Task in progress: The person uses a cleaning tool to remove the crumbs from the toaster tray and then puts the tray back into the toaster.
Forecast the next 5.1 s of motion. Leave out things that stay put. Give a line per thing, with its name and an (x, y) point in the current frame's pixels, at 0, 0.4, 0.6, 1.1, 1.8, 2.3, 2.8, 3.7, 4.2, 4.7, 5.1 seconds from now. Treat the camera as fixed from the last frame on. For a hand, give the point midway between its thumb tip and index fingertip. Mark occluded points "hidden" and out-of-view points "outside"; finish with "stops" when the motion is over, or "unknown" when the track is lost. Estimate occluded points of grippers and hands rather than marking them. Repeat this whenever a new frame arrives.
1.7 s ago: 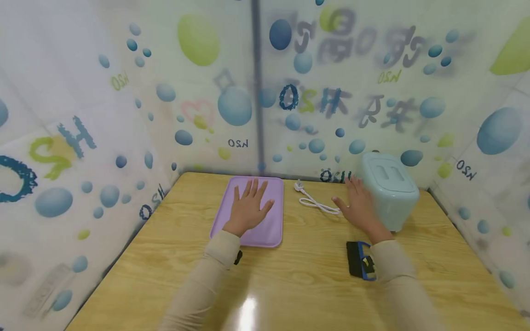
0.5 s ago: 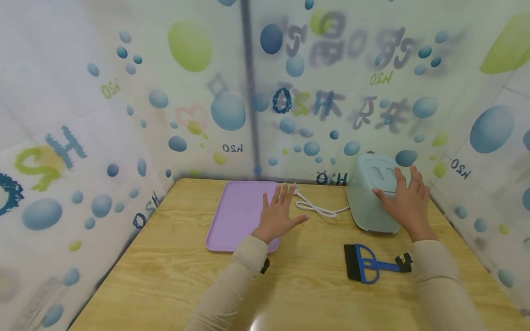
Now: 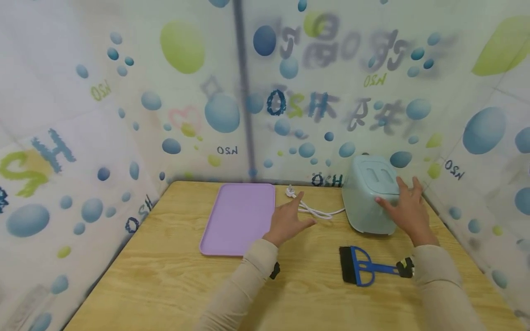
left hand: (306, 206) (320, 210) (325, 211) (340, 214) (348, 217) (343, 218) (336, 217) (327, 209) stops
right hand: (384, 186) (382, 189) (380, 191) (381, 191) (374, 194) (369, 197) (362, 200) (355, 201) stops

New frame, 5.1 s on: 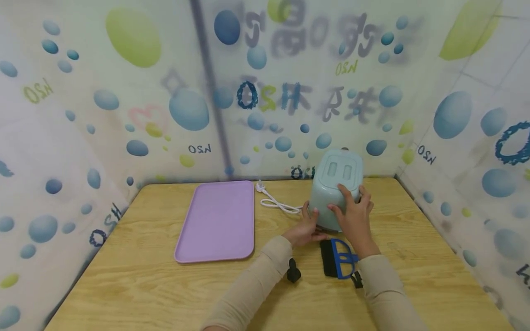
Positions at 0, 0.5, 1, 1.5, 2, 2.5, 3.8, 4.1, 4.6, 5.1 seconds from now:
left hand: (308, 206) (309, 204) (308, 204) (310, 205) (307, 205) (308, 205) (314, 226) (313, 232) stops

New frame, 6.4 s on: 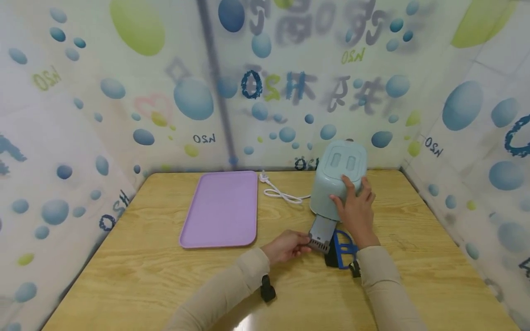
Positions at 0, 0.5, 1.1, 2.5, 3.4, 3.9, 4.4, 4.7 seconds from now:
gray metal crumb tray: (322, 233) (317, 236) (313, 240) (299, 244) (284, 236) (274, 230) (261, 224) (255, 223)
left hand: (307, 239) (300, 245) (291, 251) (275, 255) (260, 248) (250, 242) (236, 236) (230, 234)
right hand: (333, 187) (333, 187) (333, 187) (333, 187) (340, 187) (342, 194) (343, 219) (352, 248)

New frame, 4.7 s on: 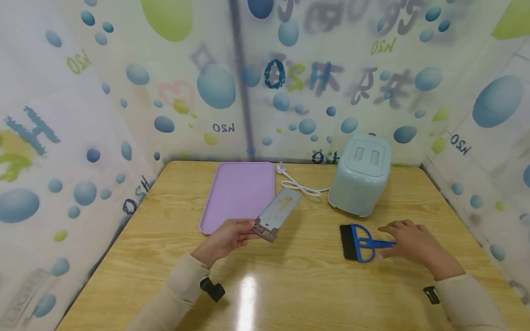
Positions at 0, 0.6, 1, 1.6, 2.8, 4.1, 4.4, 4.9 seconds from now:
gray metal crumb tray: (276, 214) (272, 214) (267, 215) (265, 215) (256, 214) (236, 212) (233, 213) (230, 215)
blue hand brush with black bristles: (362, 243) (362, 243) (364, 244) (364, 244) (357, 234) (320, 212) (307, 205) (277, 205)
left hand: (251, 224) (247, 226) (242, 226) (240, 226) (231, 227) (211, 226) (209, 227) (206, 229)
right hand: (373, 243) (384, 250) (386, 249) (389, 251) (367, 211) (331, 189) (317, 182) (286, 180)

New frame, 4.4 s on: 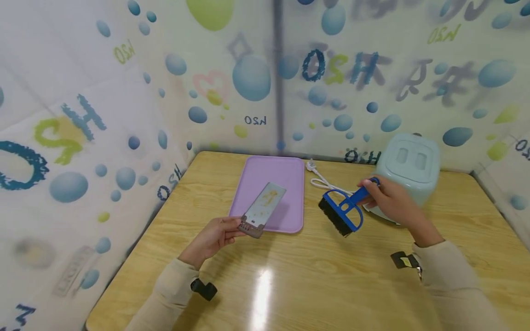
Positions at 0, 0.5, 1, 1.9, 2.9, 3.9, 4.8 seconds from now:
blue hand brush with black bristles: (344, 209) (312, 206) (294, 209) (267, 214) (267, 215) (270, 210) (274, 205)
right hand: (356, 185) (322, 180) (303, 182) (274, 185) (268, 190) (272, 188) (278, 184)

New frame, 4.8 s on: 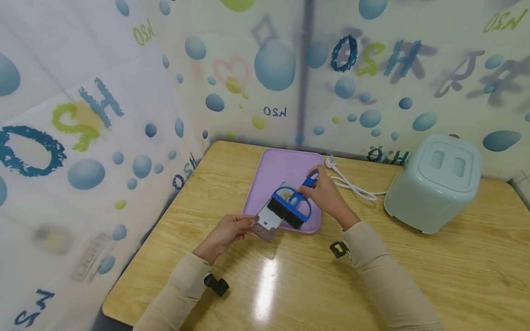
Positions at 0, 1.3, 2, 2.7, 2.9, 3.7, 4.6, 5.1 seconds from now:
blue hand brush with black bristles: (292, 203) (301, 194) (304, 191) (310, 192) (316, 193) (317, 192) (301, 197) (290, 204)
right hand: (298, 182) (309, 175) (310, 174) (315, 175) (320, 176) (324, 176) (309, 178) (298, 184)

